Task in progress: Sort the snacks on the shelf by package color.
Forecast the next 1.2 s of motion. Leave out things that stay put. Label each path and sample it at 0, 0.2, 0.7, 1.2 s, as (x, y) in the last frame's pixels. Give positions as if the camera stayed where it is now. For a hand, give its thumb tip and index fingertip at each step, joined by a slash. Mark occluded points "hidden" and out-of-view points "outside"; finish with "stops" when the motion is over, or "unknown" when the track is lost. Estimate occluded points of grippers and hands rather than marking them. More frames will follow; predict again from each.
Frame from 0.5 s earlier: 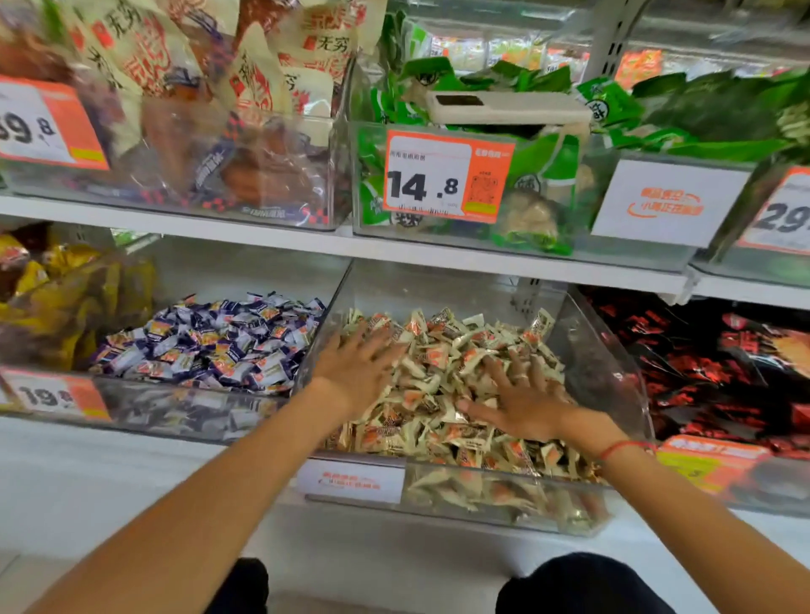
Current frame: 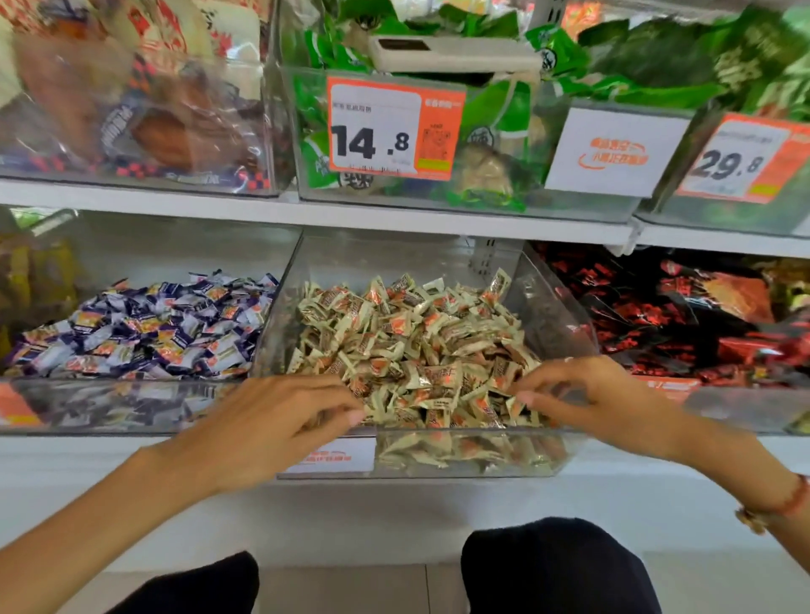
clear plastic bin of beige-wrapped candies: (420, 362) (420, 359) (426, 352) (418, 340)
left hand: (362, 417)/(374, 417) (365, 455)/(366, 432) (353, 390)/(353, 367) (361, 390)/(354, 380)
right hand: (519, 403)/(501, 398) (520, 459)/(503, 439) (520, 389)/(506, 370) (504, 393)/(493, 378)

